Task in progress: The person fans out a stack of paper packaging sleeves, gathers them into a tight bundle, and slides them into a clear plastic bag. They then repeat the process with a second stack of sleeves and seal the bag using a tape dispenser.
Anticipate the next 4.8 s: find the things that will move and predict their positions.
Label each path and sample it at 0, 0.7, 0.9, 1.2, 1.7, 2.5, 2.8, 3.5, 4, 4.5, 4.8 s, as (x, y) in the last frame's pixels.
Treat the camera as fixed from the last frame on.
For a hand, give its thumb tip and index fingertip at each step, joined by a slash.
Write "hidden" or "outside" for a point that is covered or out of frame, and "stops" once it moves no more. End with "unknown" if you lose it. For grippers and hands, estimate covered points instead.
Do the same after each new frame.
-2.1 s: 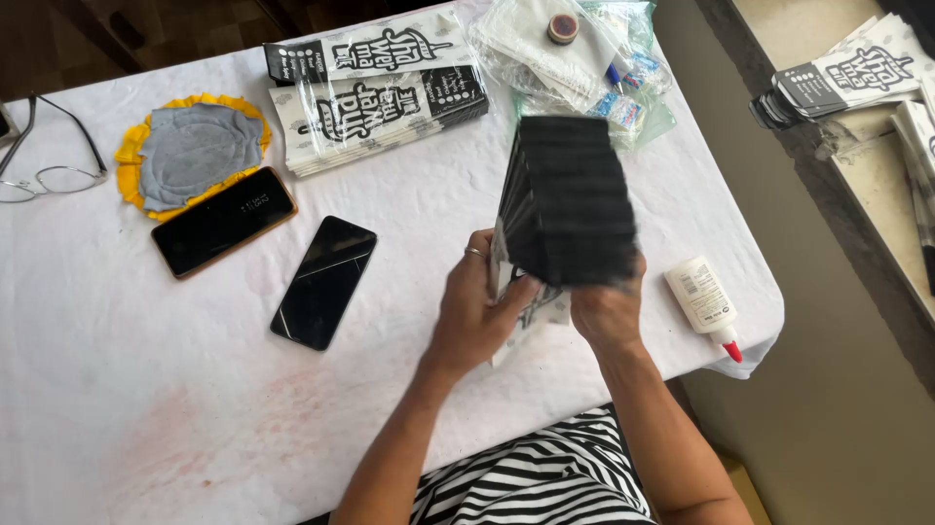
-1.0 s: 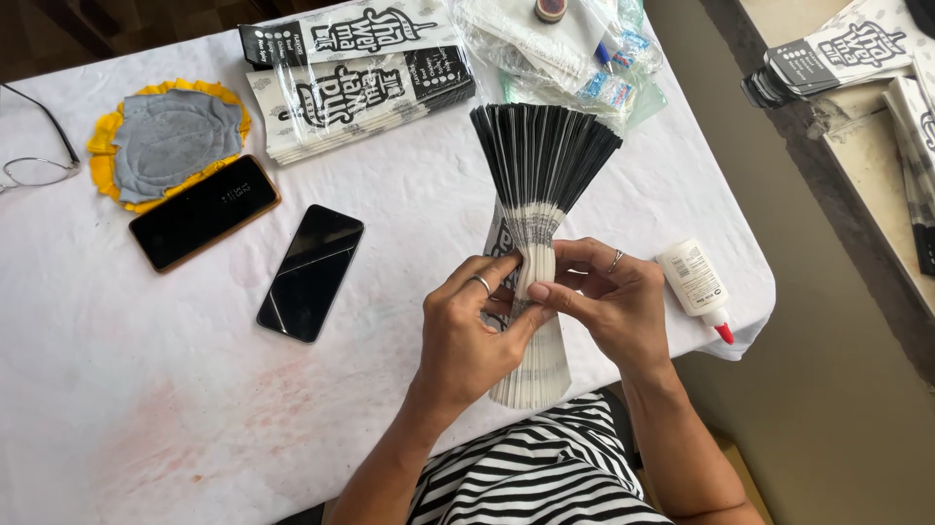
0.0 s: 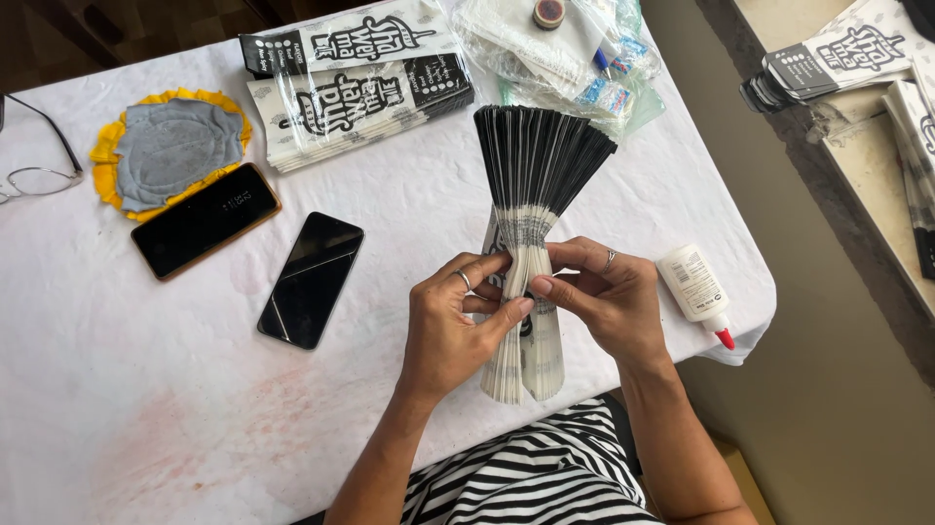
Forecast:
stack of black-and-white paper sleeves: (527, 245) (464, 233) (551, 242) (527, 243) (516, 221) (505, 202) (512, 200) (494, 243) (521, 316) (527, 275) (531, 276)
left hand: (529, 299)/(512, 254) (440, 256)/(448, 233) (483, 257)/(491, 235) (524, 288)/(502, 258) (501, 272)/(471, 218) (500, 268)/(434, 196) (505, 263)/(427, 192) (472, 255)/(464, 242) (457, 263)/(406, 225) (470, 250)/(460, 212) (485, 265)/(488, 221)
right hand: (527, 284)/(531, 257) (696, 264)/(710, 241) (617, 268)/(613, 248) (562, 249)/(568, 221) (516, 294)/(509, 262) (515, 284)/(505, 230) (502, 259)/(493, 261) (498, 277)/(501, 249) (539, 333)/(545, 319) (545, 270)/(534, 251) (538, 265)/(526, 246)

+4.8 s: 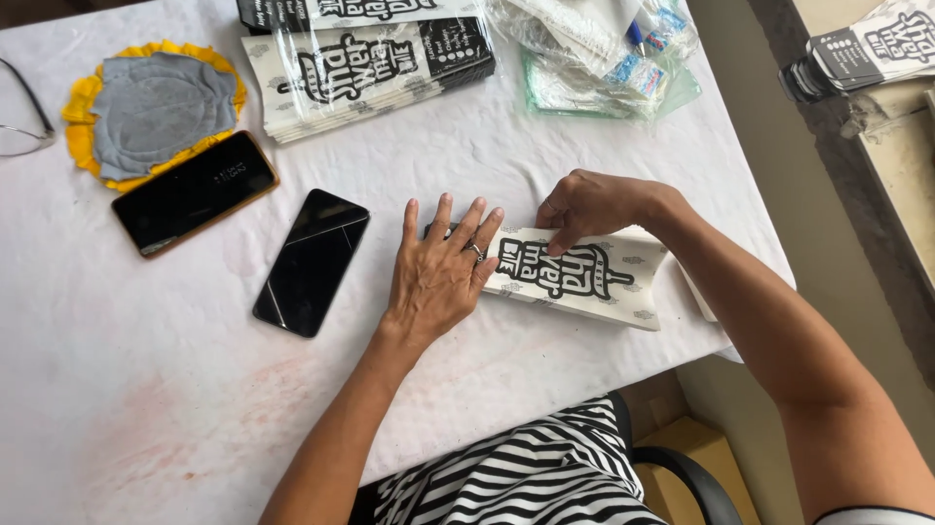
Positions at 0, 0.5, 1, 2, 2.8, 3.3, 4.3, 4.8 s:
clear plastic bag: hidden hidden hidden hidden hidden (585, 79) (678, 117) (775, 153)
left hand: (497, 257)/(501, 209) (496, 255)/(500, 208) (482, 251)/(479, 194) (537, 145)/(535, 114) (564, 90)/(566, 69) (576, 123)/(573, 71) (578, 91)/(569, 62) outside/(752, 9)
right hand: (552, 258)/(539, 237) (531, 281)/(548, 213) (562, 276)/(572, 204) (601, 119)/(602, 109) (573, 100)/(573, 96) (581, 99)/(591, 98) (741, 195)/(747, 188) outside

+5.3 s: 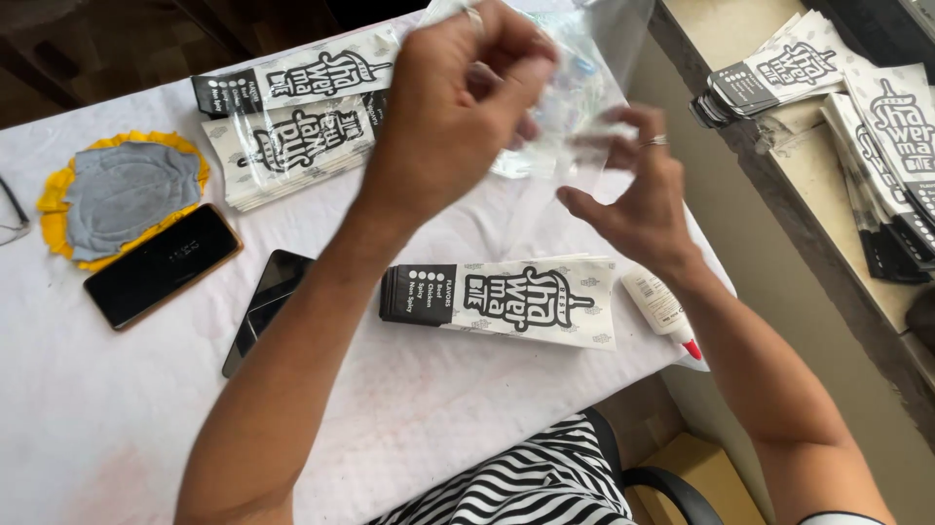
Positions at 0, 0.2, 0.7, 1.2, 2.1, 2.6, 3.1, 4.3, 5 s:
stack of black-and-white paper sleeves: (498, 299) (498, 299) (498, 299) (498, 299) (498, 299) (498, 299) (498, 299) (496, 307) (520, 225)
clear plastic bag: (577, 109) (465, 129) (340, 183) (324, 233) (309, 246) (311, 240) (243, 222) (288, 229) (288, 229)
left hand: (545, 66)/(551, 65) (363, 54)/(370, 45) (189, 123)/(199, 151) (413, 223)/(374, 202) (360, 241)/(366, 246) (127, 197)/(155, 214) (162, 189)/(157, 206) (368, 287)/(356, 270) (503, 273)/(464, 233)
right hand: (555, 194)/(604, 128) (581, 155)/(574, 149) (494, 200)/(494, 182) (408, 204)/(425, 185) (356, 263)/(359, 239) (390, 212)/(398, 205) (475, 266)/(460, 232) (508, 311)/(486, 266) (506, 283)/(516, 255)

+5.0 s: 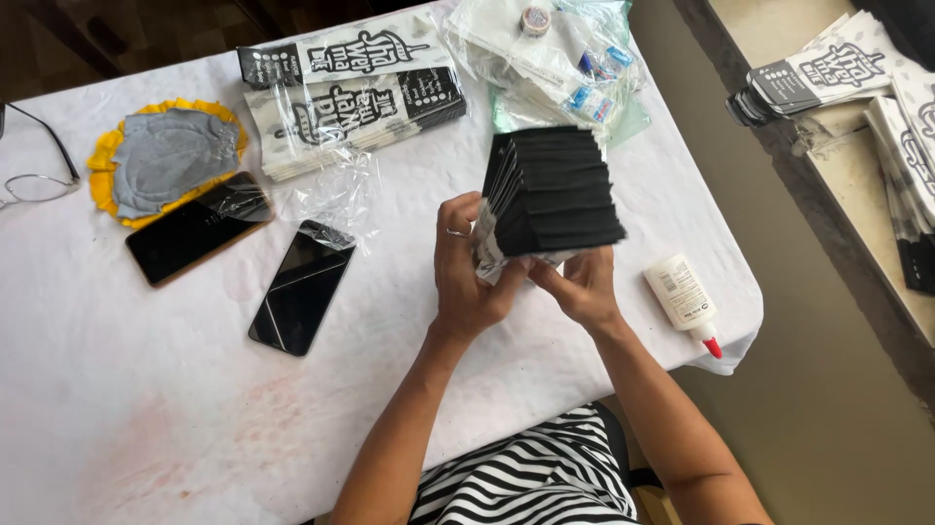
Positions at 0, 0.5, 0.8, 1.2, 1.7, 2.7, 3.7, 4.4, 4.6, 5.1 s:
stack of black-and-white paper sleeves: (545, 204) (550, 198) (552, 186) (508, 266) (466, 261) (610, 234) (570, 271) (494, 266) (460, 237) (562, 279)
clear plastic bag: (324, 197) (324, 197) (324, 197) (324, 197) (324, 197) (313, 199) (375, 200) (360, 208) stops
left hand: (525, 250)/(490, 207) (542, 247)/(510, 211) (544, 246)/(511, 223) (499, 258)/(488, 244) (441, 248)/(419, 236) (340, 200)/(339, 211) (406, 216)/(419, 218) (493, 255)/(464, 229) (485, 281)/(454, 250) (546, 323)/(506, 253)
right hand: (526, 264)/(538, 236) (518, 256)/(522, 252) (531, 245)/(540, 233) (539, 329)/(535, 283) (540, 294)/(558, 263) (681, 277)/(711, 264) (624, 307)/(648, 285) (551, 324)/(579, 300) (610, 367)/(601, 245) (553, 317)/(579, 252)

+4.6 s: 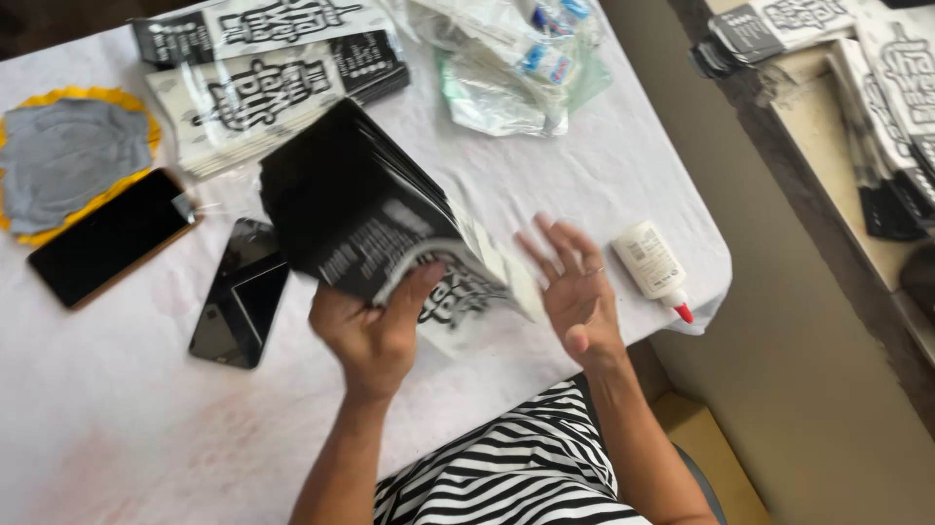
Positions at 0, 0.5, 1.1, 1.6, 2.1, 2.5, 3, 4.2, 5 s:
stack of black-and-white paper sleeves: (402, 233) (514, 271) (552, 267) (522, 285) (559, 299) (545, 210) (512, 202) (514, 241) (488, 242)
clear plastic bag: (241, 190) (241, 190) (241, 190) (241, 190) (241, 190) (310, 207) (288, 225) (285, 199) (429, 175)
left hand: (441, 274)/(402, 244) (509, 314)/(460, 242) (496, 330)/(470, 294) (455, 330)/(453, 318) (412, 212)/(384, 175) (301, 176)/(312, 194) (346, 188)/(312, 205) (420, 221)/(454, 180) (490, 296)/(493, 302)
right hand: (580, 356)/(564, 222) (516, 308)/(539, 234) (531, 319)/(558, 291) (604, 363)/(762, 240) (572, 318)/(568, 284) (551, 230)/(570, 216) (517, 219)/(543, 213) (495, 242)/(515, 230) (485, 232)/(492, 227)

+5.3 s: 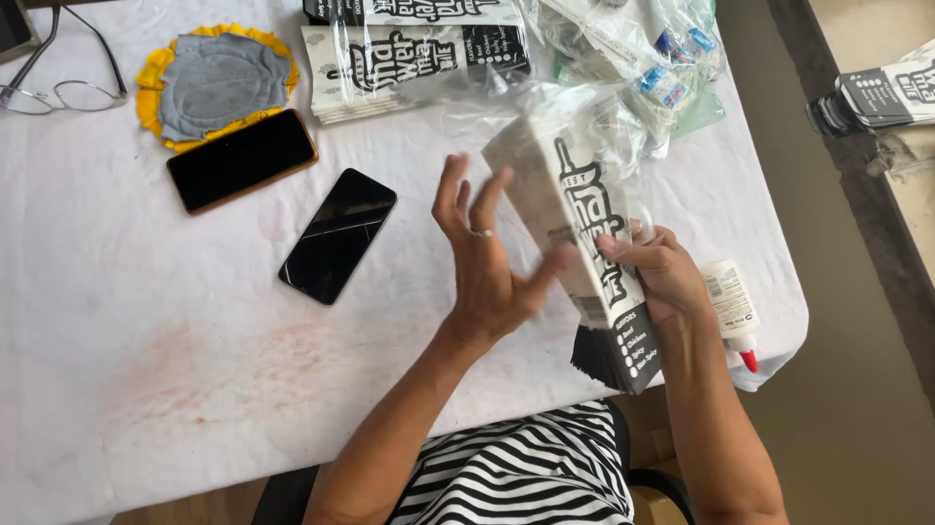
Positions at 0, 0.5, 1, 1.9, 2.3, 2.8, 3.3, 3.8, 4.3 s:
stack of black-and-white paper sleeves: (587, 255) (582, 247) (566, 237) (592, 221) (538, 269) (535, 271) (537, 277) (527, 280) (514, 292)
clear plastic bag: (562, 168) (570, 206) (555, 190) (601, 214) (528, 274) (542, 273) (548, 266) (546, 267) (551, 279)
left hand: (574, 254)/(507, 178) (594, 291)/(542, 250) (672, 241)/(673, 234) (644, 398)/(635, 393) (481, 296)/(479, 248) (494, 274)/(476, 269) (494, 282)/(475, 249) (589, 312)/(574, 233) (641, 265)/(631, 281)
right hand: (603, 244)/(602, 240) (573, 235)/(580, 242) (587, 232)/(594, 241) (558, 228)/(585, 226) (547, 274)/(539, 267) (565, 301)/(571, 264) (635, 287)/(644, 271) (637, 286)/(642, 270) (633, 304)/(637, 294)

